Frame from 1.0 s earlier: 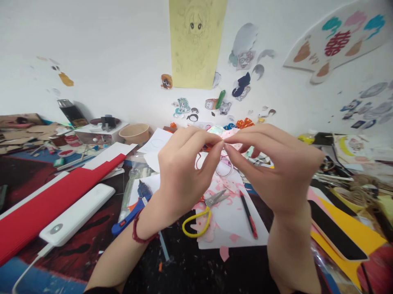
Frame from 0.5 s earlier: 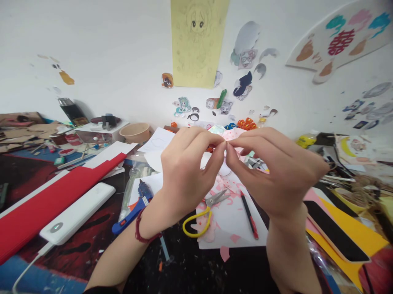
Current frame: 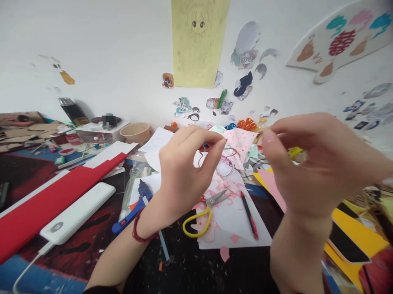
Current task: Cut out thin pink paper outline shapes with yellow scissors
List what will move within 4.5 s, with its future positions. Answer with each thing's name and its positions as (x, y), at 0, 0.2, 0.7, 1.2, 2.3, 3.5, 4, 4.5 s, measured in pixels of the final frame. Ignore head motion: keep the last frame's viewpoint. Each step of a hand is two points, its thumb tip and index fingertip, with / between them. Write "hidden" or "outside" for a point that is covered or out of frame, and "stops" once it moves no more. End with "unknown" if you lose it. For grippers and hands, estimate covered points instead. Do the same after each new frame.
right hand: (268, 133)/(263, 140) (246, 140)/(241, 145) (233, 146)/(232, 151) (235, 147)/(234, 152) (237, 146)/(225, 147) (237, 146)/(233, 144) (235, 146)/(234, 144) (239, 146)/(234, 146)

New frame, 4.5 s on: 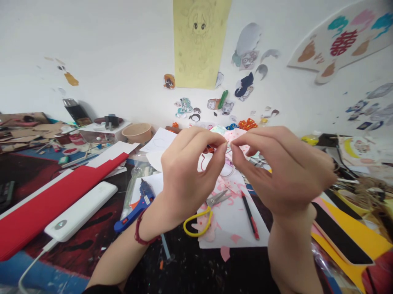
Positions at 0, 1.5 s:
thin pink paper outline strip: (229, 143) (221, 137)
left hand: (226, 143)/(231, 150) (212, 131)/(213, 134)
right hand: (239, 146)/(234, 146) (234, 136)/(236, 140)

